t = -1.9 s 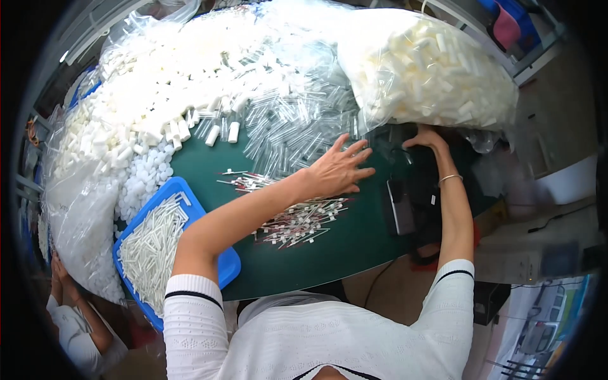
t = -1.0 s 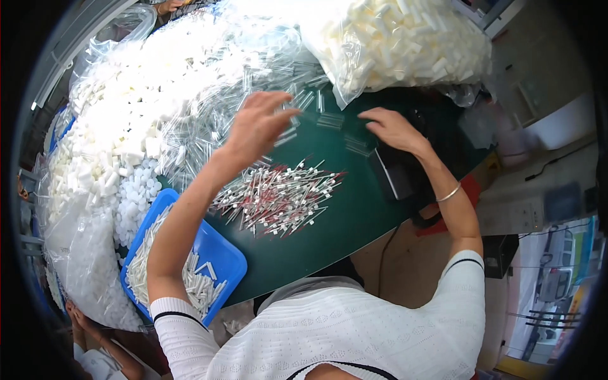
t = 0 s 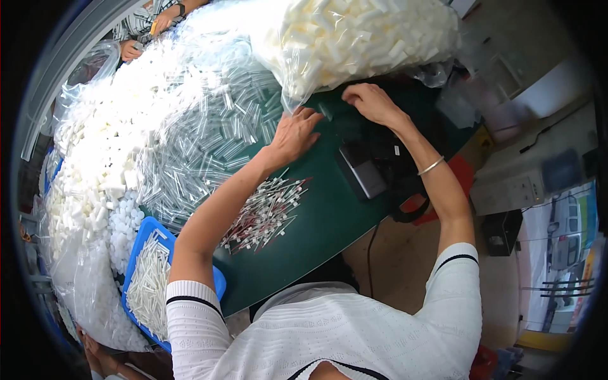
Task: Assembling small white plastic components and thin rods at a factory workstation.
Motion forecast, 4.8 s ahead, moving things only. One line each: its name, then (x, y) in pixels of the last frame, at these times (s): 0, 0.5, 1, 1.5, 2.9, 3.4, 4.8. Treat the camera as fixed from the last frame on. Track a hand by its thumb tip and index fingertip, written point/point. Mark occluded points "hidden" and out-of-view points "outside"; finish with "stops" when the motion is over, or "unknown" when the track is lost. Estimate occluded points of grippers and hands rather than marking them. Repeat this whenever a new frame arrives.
pile of clear plastic tubes: (204, 142) (204, 142) (204, 134) (200, 126) (207, 145) (209, 156) (196, 155)
left hand: (314, 137)/(321, 117) (324, 135)/(336, 103) (297, 120)/(295, 102) (274, 98)/(276, 83) (274, 108)/(271, 95) (211, 109)/(211, 94) (275, 234)/(253, 205)
right hand: (356, 99)/(346, 93) (353, 127)/(352, 115) (345, 74)/(345, 61) (331, 67)/(334, 54) (277, 74)/(287, 65) (186, 74)/(193, 48) (284, 218)/(264, 208)

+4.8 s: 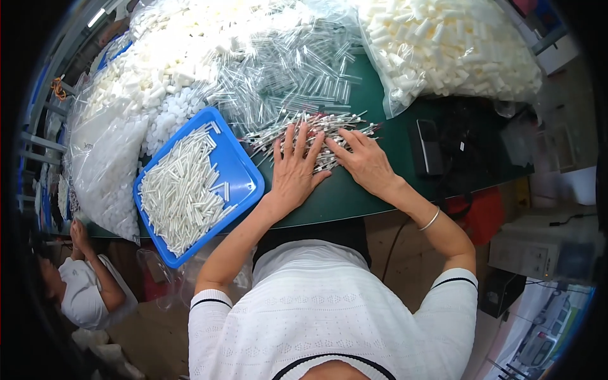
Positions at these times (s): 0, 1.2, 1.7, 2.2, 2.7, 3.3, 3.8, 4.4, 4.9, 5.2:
pile of thin rods with red wires: (318, 141) (345, 140) stops
left hand: (327, 173)/(321, 135) (238, 145)/(238, 140) (232, 126)/(234, 125) (234, 131)/(233, 131) (250, 147)/(250, 143) (249, 141)/(254, 136) (281, 158)/(280, 153) (178, 118)/(177, 116) (175, 113)/(172, 116) (182, 103)/(181, 103)
right hand: (342, 160)/(331, 142) (288, 153)/(277, 140) (267, 142)/(264, 133) (269, 139)/(268, 136) (286, 145)/(282, 139) (294, 152)/(290, 149) (297, 151)/(294, 146) (321, 129)/(321, 126) (321, 128)/(325, 130) (319, 143)/(323, 142)

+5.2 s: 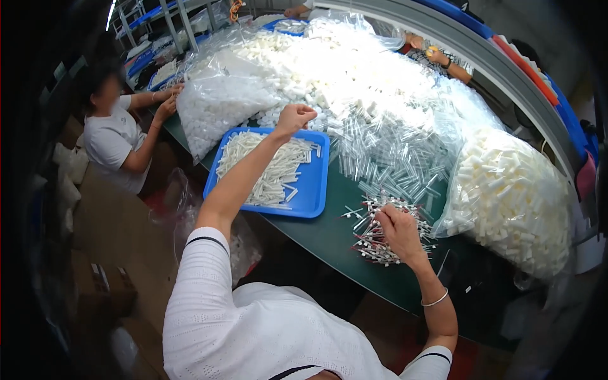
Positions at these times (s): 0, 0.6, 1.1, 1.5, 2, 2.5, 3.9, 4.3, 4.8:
thin rod with white plug and wires: (378, 212) (320, 213) (310, 212) (311, 208) (322, 216) (333, 219) (332, 205) (331, 213) (348, 204)
small round translucent cap: (313, 113) (303, 199) (298, 200) (305, 204) (319, 214) (336, 216) (337, 207) (334, 215) (353, 205)
thin white tube: hidden hidden hidden hidden hidden hidden (315, 199) (326, 212) (338, 201)
left hand: (317, 114)/(315, 114) (296, 191)/(311, 191) (289, 194)/(305, 190) (299, 203)/(309, 196) (313, 218)/(320, 208) (307, 172)/(312, 169) (322, 205)/(324, 200) (322, 213)/(324, 210) (324, 99)/(332, 96)
right hand: (380, 215)/(382, 216) (321, 216)/(327, 222) (312, 215)/(320, 221) (313, 212)/(319, 218) (318, 218)/(318, 217) (330, 223)/(323, 218) (326, 210)/(331, 194) (338, 210)/(332, 214) (351, 211)/(357, 199)

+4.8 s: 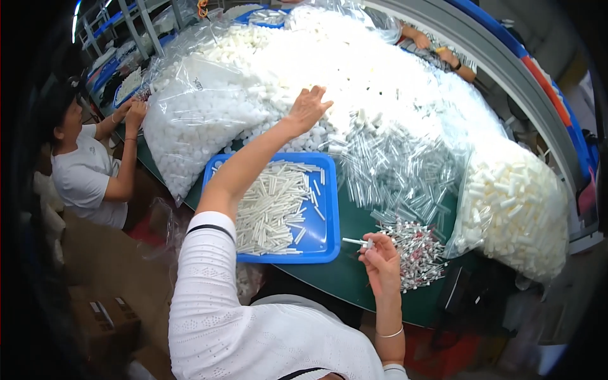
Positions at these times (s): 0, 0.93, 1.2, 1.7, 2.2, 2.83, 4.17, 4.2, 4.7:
thin rod with white plug and wires: (364, 243) (353, 252) (355, 258) hidden hidden hidden hidden hidden hidden
small round translucent cap: (370, 244) (359, 251) (359, 257) hidden hidden hidden hidden hidden hidden
thin white tube: (352, 241) (342, 252) (344, 260) hidden hidden hidden hidden hidden hidden
thick white cylindrical sleeve: hidden (337, 247) (342, 254) (351, 264) (400, 257) (357, 276) (340, 285) stops
clear plastic tube: hidden hidden hidden hidden hidden (339, 271) (340, 285) stops
left hand: (318, 108)/(327, 104) (327, 253)/(331, 246) (325, 254)/(337, 247) (343, 263)/(348, 254) (381, 218)/(385, 211) (341, 280)/(351, 266) (342, 289)/(340, 285) (341, 289)/(338, 287) (333, 267)/(341, 293)
right hand: (368, 251)/(373, 237) (368, 250)/(356, 245) (364, 256)/(355, 250) (352, 268)/(359, 258) (398, 265)/(405, 251) (360, 285)/(363, 275) (349, 289)/(349, 280) (349, 289)/(348, 282) (331, 301)/(352, 276)

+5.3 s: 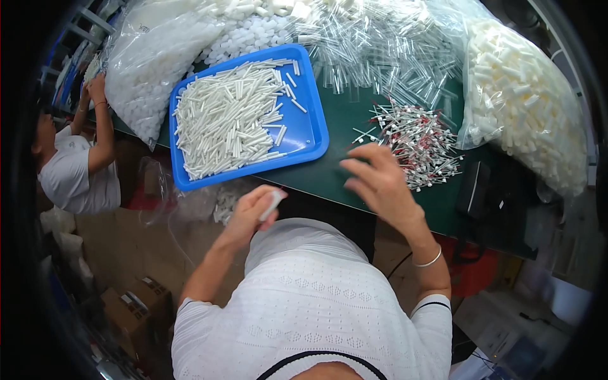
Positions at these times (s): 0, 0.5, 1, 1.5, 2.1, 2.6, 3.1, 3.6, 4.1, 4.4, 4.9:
thin rod with white plug and wires: hidden (358, 123) (372, 137) (341, 163) (342, 174) (339, 169) (334, 167) (348, 163) (358, 147) (359, 145) (346, 148)
small round translucent cap: hidden hidden (259, 40) (320, 145) (321, 151) (330, 165) (330, 165) (356, 158) (368, 143) (372, 144) (354, 147)
thin white tube: hidden hidden hidden (299, 105) (299, 105) (299, 105) (299, 105) (291, 84) (334, 149) (331, 149) (321, 147)
left hand: (270, 196)/(281, 201) (255, 193)/(260, 195) (264, 40)/(263, 37) (308, 143)/(323, 133) (309, 150)/(322, 138) (321, 165)/(332, 150) (327, 172)/(330, 155) (298, 111)/(297, 108) (327, 156)/(333, 148) (326, 156)/(331, 149) (323, 152)/(326, 144)
right hand: (352, 187)/(351, 164) (370, 122)/(367, 117) (381, 138)/(376, 132) (347, 168)/(349, 167) (346, 177)/(351, 178) (341, 175)/(345, 175) (333, 173)/(328, 167) (364, 157)/(352, 146) (374, 147)/(366, 133) (374, 148)/(368, 134) (355, 152)/(353, 137)

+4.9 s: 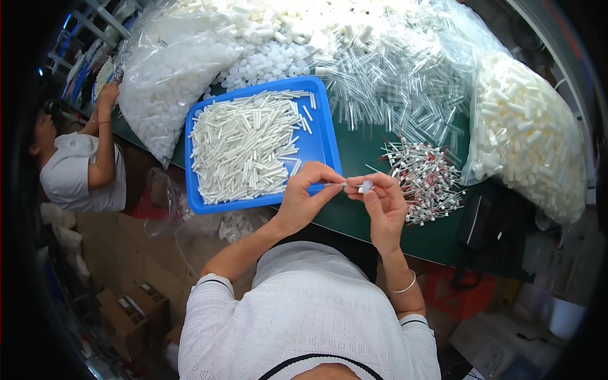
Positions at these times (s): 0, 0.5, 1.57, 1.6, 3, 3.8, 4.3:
thin rod with white plug and wires: (359, 187) (374, 171) (359, 190) (359, 191) hidden hidden hidden
small round translucent cap: (367, 186) (379, 170) (364, 189) (364, 190) hidden hidden hidden
thin white tube: (335, 184) (362, 167) (343, 192) (343, 192) hidden hidden hidden
thick white cylindrical sleeve: hidden hidden (340, 185) (340, 185) (380, 201) (351, 215) (342, 215)
clear plastic tube: hidden hidden hidden hidden (352, 195) (345, 214) (340, 215)
left hand: (337, 188)/(340, 181) (325, 99)/(335, 76) (326, 190)/(334, 176) (326, 191)/(335, 177) (359, 206)/(372, 193) (346, 211)/(345, 215) (345, 226)/(344, 214)
right hand: (367, 191)/(366, 177) (374, 179)/(374, 164) (373, 188)/(360, 178) (371, 190)/(359, 179) (381, 210)/(386, 196) (361, 222)/(361, 215) (358, 222)/(355, 210)

